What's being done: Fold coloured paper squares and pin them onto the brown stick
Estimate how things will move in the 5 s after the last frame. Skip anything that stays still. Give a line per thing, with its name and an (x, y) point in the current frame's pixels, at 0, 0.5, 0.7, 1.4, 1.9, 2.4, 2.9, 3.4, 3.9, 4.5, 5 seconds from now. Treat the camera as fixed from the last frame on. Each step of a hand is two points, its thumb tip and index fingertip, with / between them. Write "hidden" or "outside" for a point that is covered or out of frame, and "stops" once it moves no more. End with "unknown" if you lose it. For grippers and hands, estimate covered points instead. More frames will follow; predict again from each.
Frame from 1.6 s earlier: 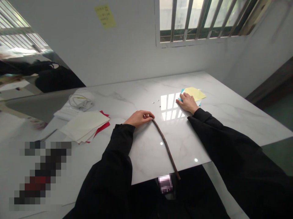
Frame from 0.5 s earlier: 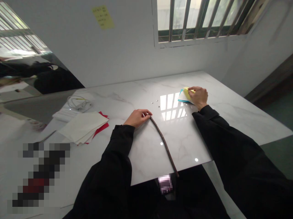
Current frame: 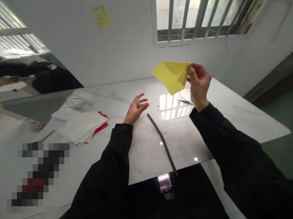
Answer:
yellow paper square: (173, 75) (149, 107) (151, 109) (154, 110) (155, 117) (158, 115) (161, 112) (149, 111) (152, 108) (152, 112) (155, 116)
left hand: (149, 104)/(145, 94) (153, 107)/(150, 102) (153, 107)/(146, 96) (152, 107)/(152, 103) (150, 104)/(149, 102) (149, 105)/(146, 104) (151, 104)/(151, 101) (143, 101)/(142, 101) (141, 101)/(144, 98) (150, 105)/(147, 101) (153, 107)/(149, 103)
right hand: (189, 68)/(185, 67) (158, 103)/(157, 103) (157, 107)/(157, 108) (157, 108)/(154, 107) (154, 112)/(154, 114) (159, 103)/(156, 110) (163, 98)/(160, 104) (156, 108)/(155, 111) (157, 104)/(155, 104) (156, 104)/(154, 104) (153, 116)/(151, 111)

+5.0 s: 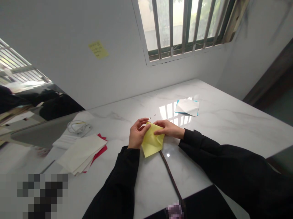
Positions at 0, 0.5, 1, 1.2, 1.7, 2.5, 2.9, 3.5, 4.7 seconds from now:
yellow paper square: (152, 139) (154, 139) (154, 139) (154, 138) (150, 128) (154, 116) (153, 120) (153, 118) (154, 127)
left hand: (152, 125)/(148, 120) (152, 125)/(151, 120) (154, 128)/(153, 126) (153, 126)/(151, 125) (140, 120)/(142, 118) (154, 127)/(151, 123) (156, 129)/(152, 128) (146, 120)/(138, 112) (154, 127)/(149, 119)
right hand: (154, 134)/(151, 128) (155, 135)/(153, 130) (156, 135)/(154, 131) (153, 128)/(153, 129) (154, 124)/(152, 123) (157, 118)/(157, 117) (159, 119)/(159, 115) (162, 123)/(155, 117) (154, 124)/(155, 128)

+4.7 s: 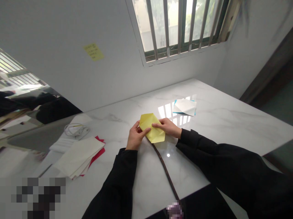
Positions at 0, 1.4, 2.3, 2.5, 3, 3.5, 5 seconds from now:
left hand: (152, 128)/(146, 120) (152, 128)/(151, 125) (150, 126)/(151, 123) (151, 128)/(150, 124) (150, 129)/(149, 124) (152, 129)/(149, 123) (144, 125)/(142, 124)

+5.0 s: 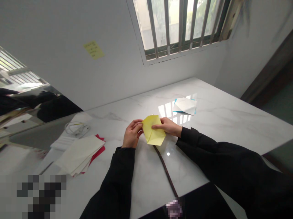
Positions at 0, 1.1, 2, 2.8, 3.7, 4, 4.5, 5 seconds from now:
yellow paper square: (153, 130) (152, 133) (150, 131) (150, 129) (153, 128) (152, 128) (151, 128) (157, 120)
left hand: (144, 124)/(142, 122) (146, 123)/(145, 120) (141, 121)/(139, 123) (140, 121)/(137, 122) (143, 123)/(141, 120) (151, 129)/(146, 118) (151, 130)/(145, 117) (151, 129)/(146, 115)
right hand: (151, 128)/(151, 127) (151, 128)/(149, 126) (152, 129)/(149, 124) (152, 129)/(149, 126) (153, 126)/(151, 124) (153, 126)/(150, 124) (152, 127)/(151, 123) (156, 118)/(156, 116)

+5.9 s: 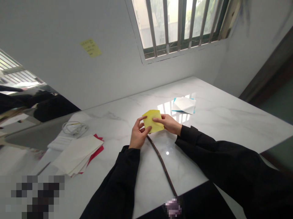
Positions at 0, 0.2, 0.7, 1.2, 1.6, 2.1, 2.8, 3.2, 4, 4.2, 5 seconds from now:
yellow paper square: (153, 121) (152, 121) (151, 126) (151, 128) (151, 128) (150, 128) (150, 129) (150, 129) (151, 132) (151, 134) (152, 125)
left hand: (153, 126)/(146, 117) (153, 126)/(139, 113) (143, 121)/(142, 121) (150, 125)/(144, 124) (150, 126)/(145, 118) (148, 128)/(145, 117) (150, 126)/(144, 116) (149, 128)/(144, 117) (150, 126)/(149, 124) (148, 125)/(147, 127) (152, 127)/(150, 126)
right hand: (152, 120)/(151, 119) (153, 124)/(151, 120) (152, 129)/(150, 126) (152, 130)/(149, 125) (151, 129)/(148, 124) (152, 130)/(149, 124) (151, 129)/(150, 124) (151, 127)/(151, 123) (150, 133)/(149, 127) (150, 135)/(149, 128) (152, 125)/(153, 120)

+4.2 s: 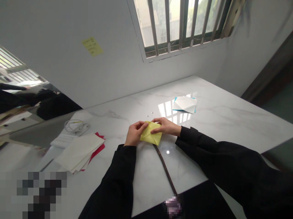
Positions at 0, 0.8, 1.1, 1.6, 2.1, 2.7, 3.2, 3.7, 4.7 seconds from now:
yellow paper square: (151, 133) (153, 124) (152, 125) (142, 120) (140, 120) (140, 122) (144, 122) (147, 125) (147, 126)
small metal pin: hidden hidden hidden (154, 119) (154, 119) (155, 120) (155, 116) (149, 124) (149, 125)
left hand: (149, 123)/(147, 126) (152, 126)/(151, 124) (153, 125)/(151, 124) (141, 121)/(140, 120) (139, 121)/(137, 121) (139, 122)/(137, 123) (144, 123)/(143, 122) (150, 125)/(148, 124) (151, 125)/(149, 125)
right hand: (150, 133)/(149, 127) (152, 124)/(153, 119) (151, 125)/(152, 120) (163, 111)/(162, 111) (157, 117)/(156, 116) (156, 120)/(155, 120) (156, 116)/(156, 116) (150, 124)/(150, 125) (150, 125)/(152, 124)

